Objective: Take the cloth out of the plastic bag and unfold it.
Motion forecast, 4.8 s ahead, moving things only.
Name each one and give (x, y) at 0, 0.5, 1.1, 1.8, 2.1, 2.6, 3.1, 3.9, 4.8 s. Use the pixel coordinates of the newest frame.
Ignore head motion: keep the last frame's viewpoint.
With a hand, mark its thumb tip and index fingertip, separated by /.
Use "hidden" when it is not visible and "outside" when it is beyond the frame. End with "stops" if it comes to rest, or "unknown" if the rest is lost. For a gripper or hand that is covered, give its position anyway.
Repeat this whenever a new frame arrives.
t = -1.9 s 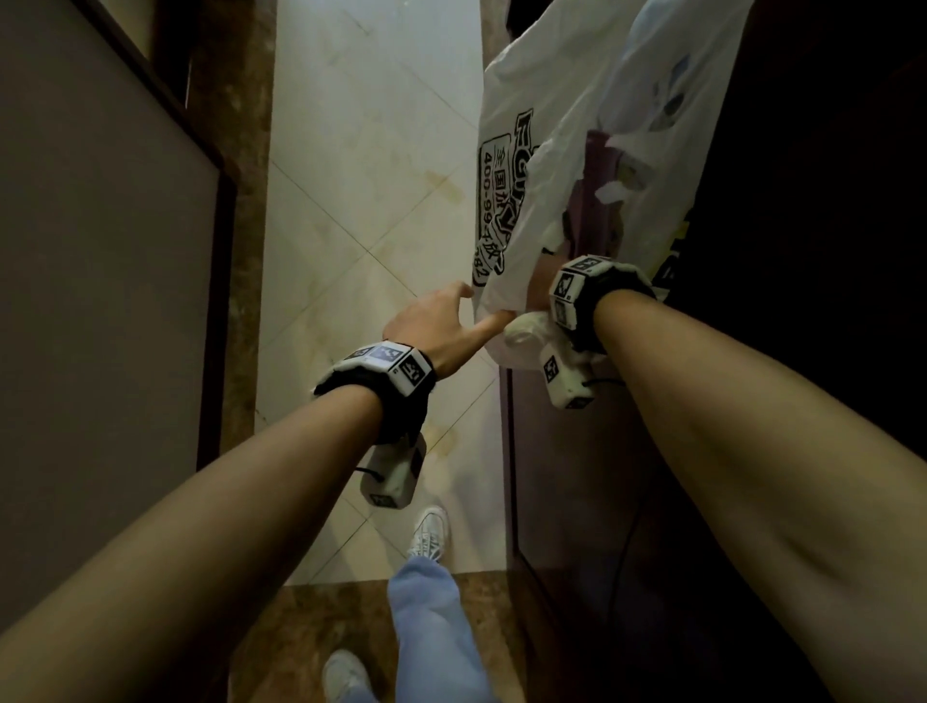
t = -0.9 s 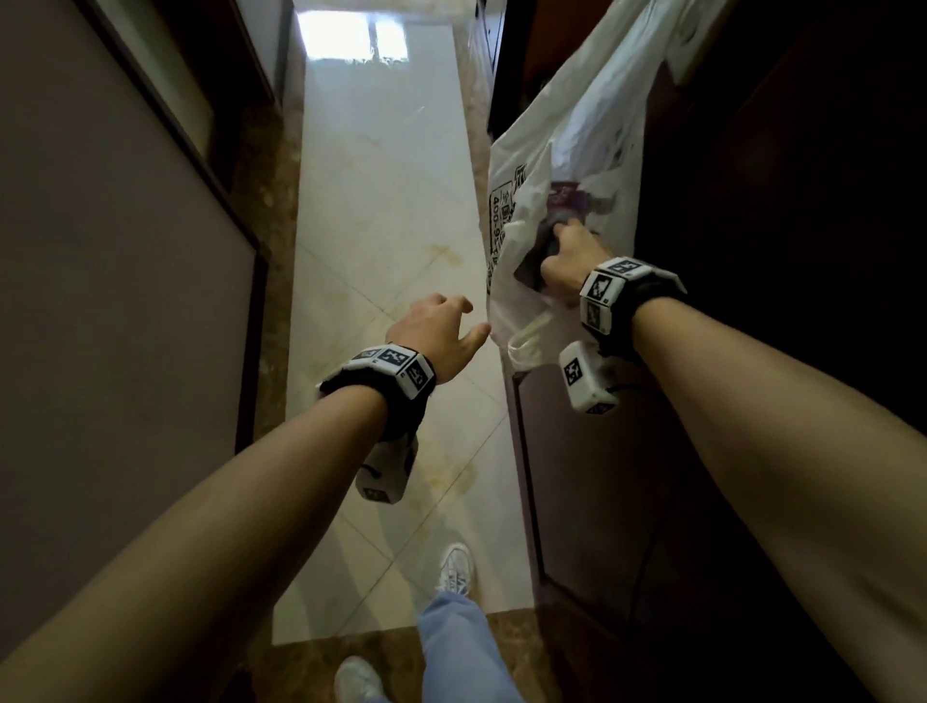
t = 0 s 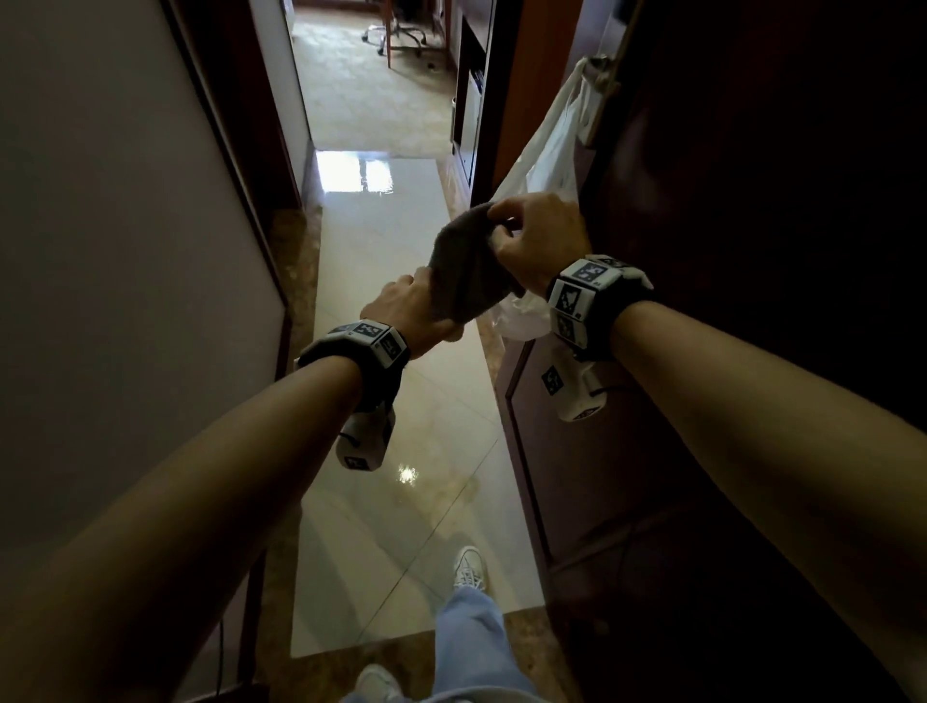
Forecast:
gray cloth: (466, 264) (394, 358) (388, 410) (378, 439) (381, 432) (353, 422) (365, 425) (373, 414) (346, 402)
left hand: (463, 324)/(435, 287) (378, 357)/(374, 342) (359, 418)/(341, 374) (394, 451)/(397, 424) (354, 431)/(352, 430) (328, 416)/(316, 411) (339, 409)/(325, 412) (370, 358)/(376, 361) (329, 323)/(361, 353)
right hand: (489, 221)/(482, 208) (387, 310)/(393, 299) (375, 354)/(347, 353) (346, 377)/(336, 382) (364, 381)/(364, 384) (393, 373)/(386, 376) (409, 369)/(408, 367) (416, 370)/(437, 361) (370, 348)/(377, 367)

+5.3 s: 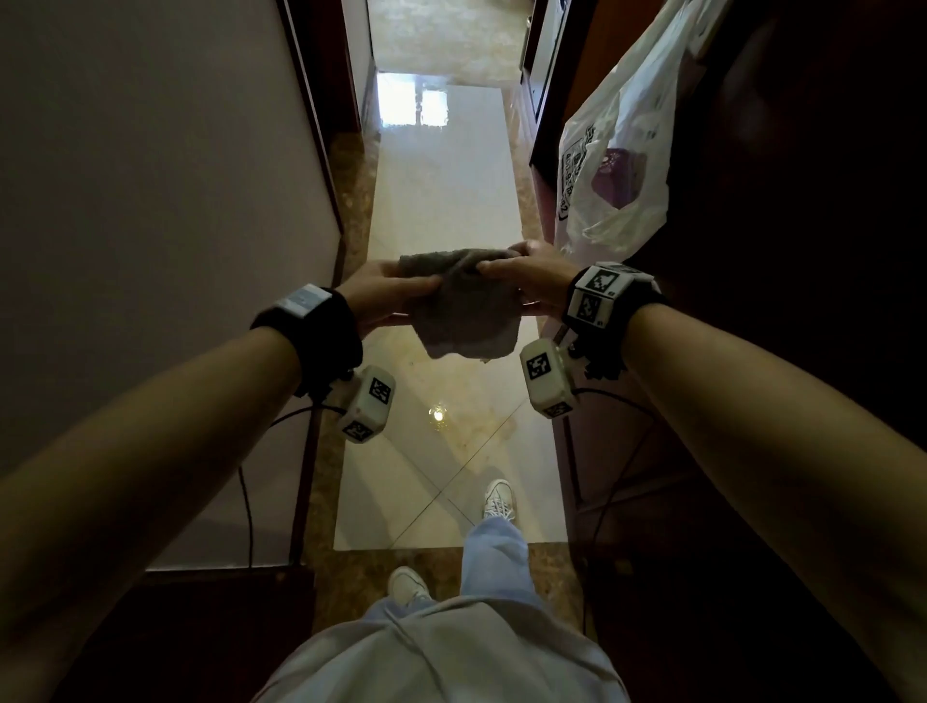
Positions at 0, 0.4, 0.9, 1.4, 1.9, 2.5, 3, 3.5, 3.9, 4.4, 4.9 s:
gray cloth: (463, 302) (448, 337) (436, 320) (431, 316) (431, 319) (425, 321) (447, 334) (478, 383) (466, 414) (489, 439) (508, 474)
left hand: (443, 283)/(440, 275) (422, 315)/(417, 309) (415, 268)/(430, 270) (409, 279)/(407, 267) (402, 281)/(417, 270) (396, 274)/(409, 263) (419, 312)/(424, 299) (463, 375)/(444, 360) (450, 411)/(449, 408) (476, 440)/(476, 431) (493, 462)/(490, 457)
right hand: (476, 269)/(493, 265) (496, 306)/(488, 292) (455, 301)/(457, 307) (468, 297)/(463, 287) (448, 289)/(447, 298) (448, 304)/(437, 328) (480, 327)/(480, 320) (498, 380)/(504, 369) (478, 415)/(478, 409) (507, 434)/(506, 432) (526, 465)/(523, 461)

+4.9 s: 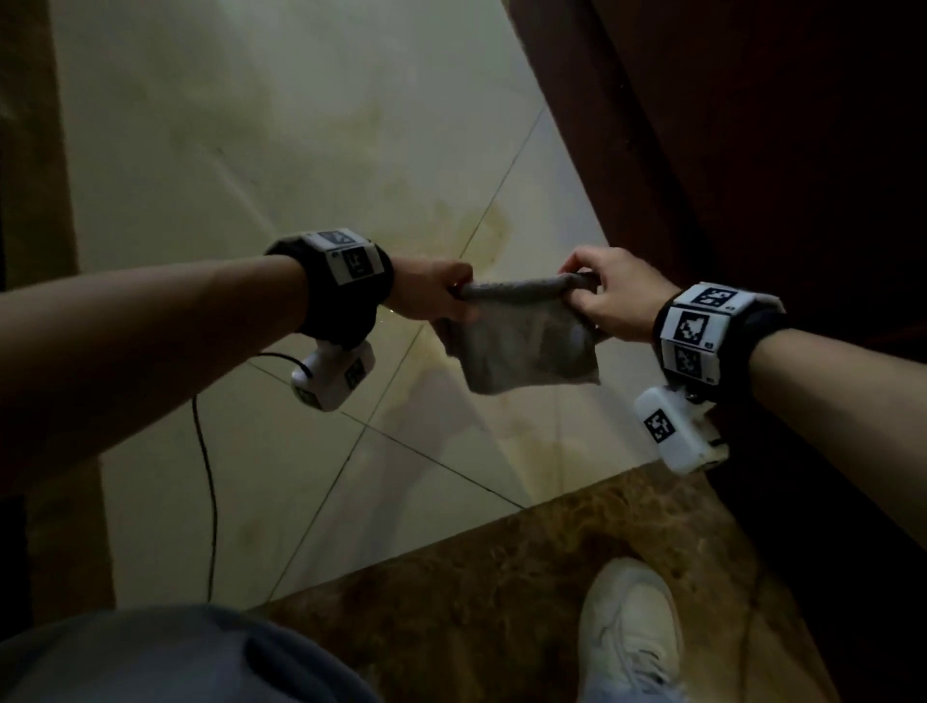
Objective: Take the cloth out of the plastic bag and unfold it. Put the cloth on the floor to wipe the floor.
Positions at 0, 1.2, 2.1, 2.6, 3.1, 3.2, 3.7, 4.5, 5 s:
gray cloth: (521, 333) (522, 460) (605, 436) (607, 438) (514, 411) (481, 419) (333, 462) (275, 542) (271, 513)
left hand: (471, 313)/(459, 302) (470, 440)/(477, 408) (473, 470)/(468, 439) (508, 458)/(507, 426) (439, 437)/(433, 408) (417, 445)/(409, 417) (268, 533)/(249, 512) (155, 550)/(132, 539) (160, 525)/(141, 508)
right hand: (569, 291)/(557, 284) (543, 466)/(499, 421) (594, 480)/(568, 433) (573, 453)/(601, 402) (479, 437)/(497, 377) (450, 451)/(462, 388) (323, 526)/(290, 468) (274, 614)/(228, 573) (266, 541)/(225, 514)

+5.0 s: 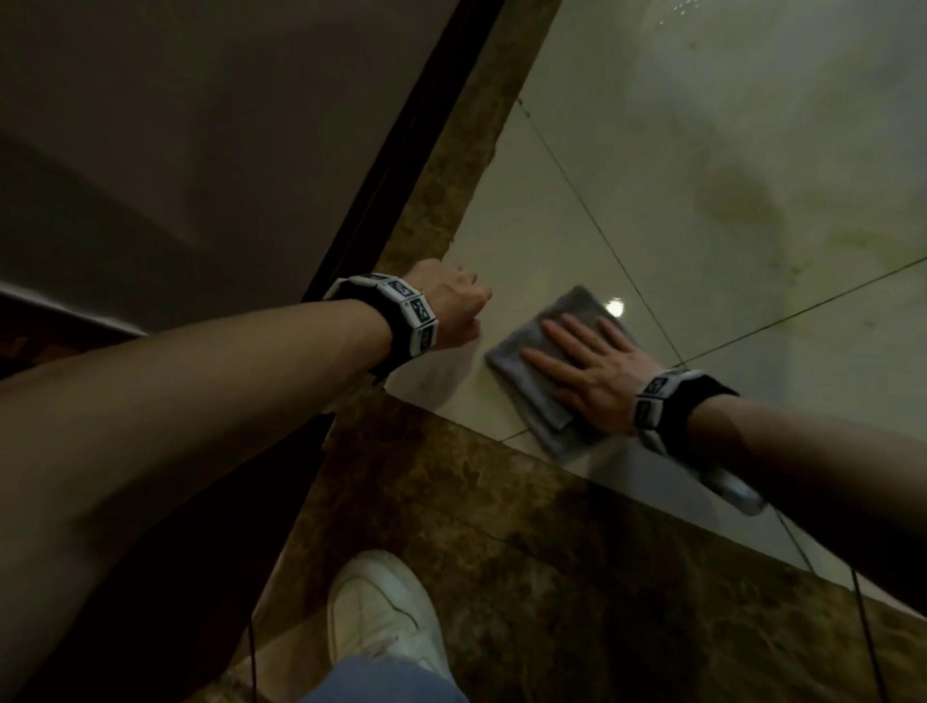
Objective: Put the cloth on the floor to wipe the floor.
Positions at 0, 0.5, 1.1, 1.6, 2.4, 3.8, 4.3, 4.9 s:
gray cloth: (568, 371) (472, 398) (473, 366) (494, 311) (554, 359) (903, 371) (923, 366) (817, 353)
left hand: (482, 316)/(474, 295) (430, 280)/(431, 263) (423, 276)/(415, 262) (415, 285)/(409, 275) (566, 267)/(554, 259) (750, 276)/(745, 260) (749, 274)/(737, 266) (798, 323)/(779, 312)
right hand: (554, 390)/(526, 346) (454, 438)/(418, 401) (443, 406)/(419, 359) (472, 328)/(458, 288) (573, 389)/(528, 342) (898, 422)/(865, 353) (813, 365)/(875, 315) (772, 400)/(757, 344)

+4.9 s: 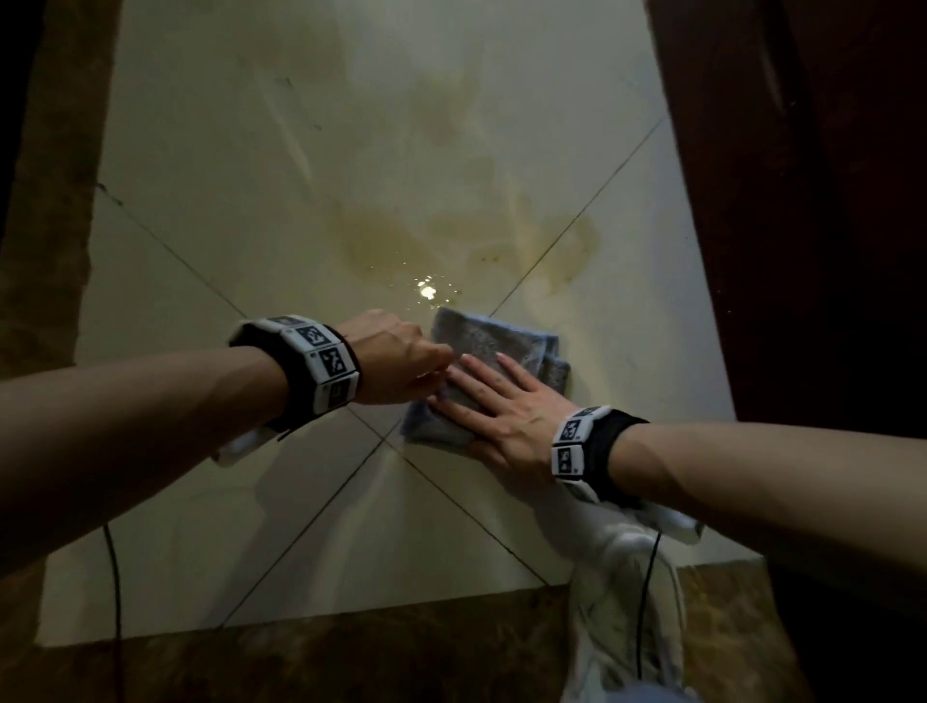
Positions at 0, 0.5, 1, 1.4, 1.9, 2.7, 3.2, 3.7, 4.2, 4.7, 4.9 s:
gray cloth: (485, 380) (636, 364) (504, 331) (408, 371) (476, 310) (394, 320) (545, 290) (548, 284) (559, 264) (453, 332) (451, 371)
left hand: (449, 370)/(439, 358) (524, 341)/(522, 321) (434, 322)/(432, 305) (373, 340)/(361, 322) (345, 341)/(342, 311) (331, 338)/(335, 293) (399, 306)/(394, 253) (421, 308)/(413, 260) (413, 319)/(409, 277) (410, 296)/(398, 286) (393, 299)/(396, 294)
right hand: (466, 441)/(438, 390) (598, 375)/(618, 323) (429, 377)/(458, 303) (389, 411)/(361, 363) (436, 336)/(441, 282) (395, 366)/(357, 303) (537, 316)/(530, 253) (493, 312)/(514, 254) (543, 282)/(528, 239) (443, 391)/(403, 345) (456, 415)/(411, 387)

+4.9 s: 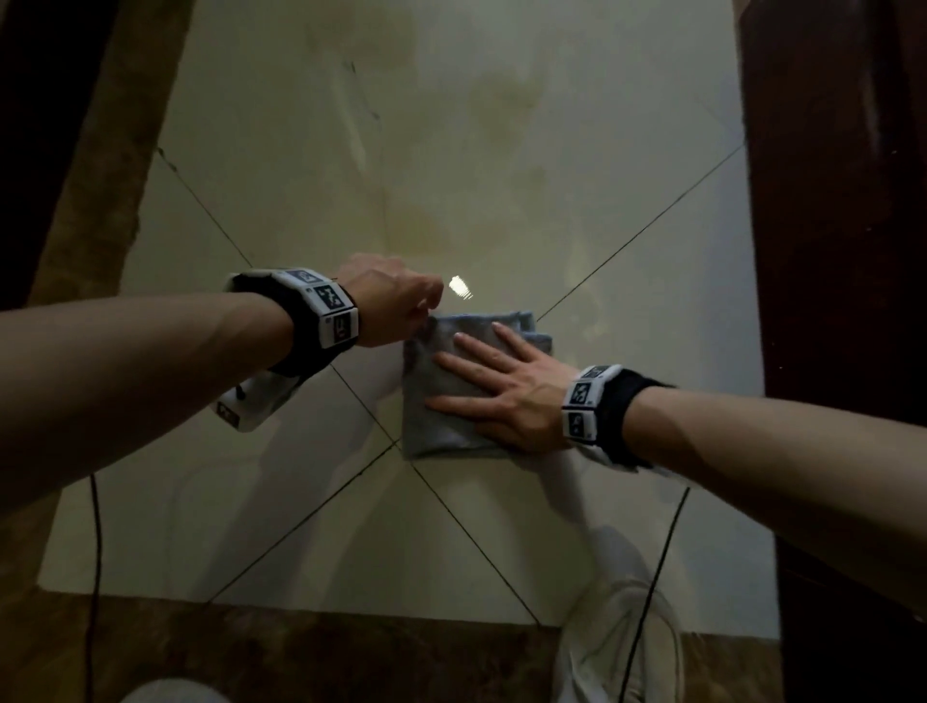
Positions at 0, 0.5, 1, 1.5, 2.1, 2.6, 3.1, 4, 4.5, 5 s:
gray cloth: (475, 384) (577, 238) (397, 417) (511, 272) (369, 386) (460, 279) (353, 321) (393, 261) (309, 394) (377, 228)
left hand: (428, 302)/(432, 296) (415, 266)/(440, 238) (383, 275)/(404, 247) (349, 299)/(366, 276) (331, 288)/(334, 265) (307, 294)/(312, 267) (309, 274)/(303, 251) (276, 279)/(277, 254) (267, 277)/(274, 256) (222, 294)/(227, 270)
right hand: (474, 430)/(433, 394) (544, 254)/(550, 208) (411, 488)/(343, 434) (500, 292)/(492, 242) (364, 461)/(316, 408) (436, 313)/(431, 255) (320, 409)/(305, 343) (356, 307)/(346, 262) (331, 436)/(285, 410) (344, 279)/(329, 220)

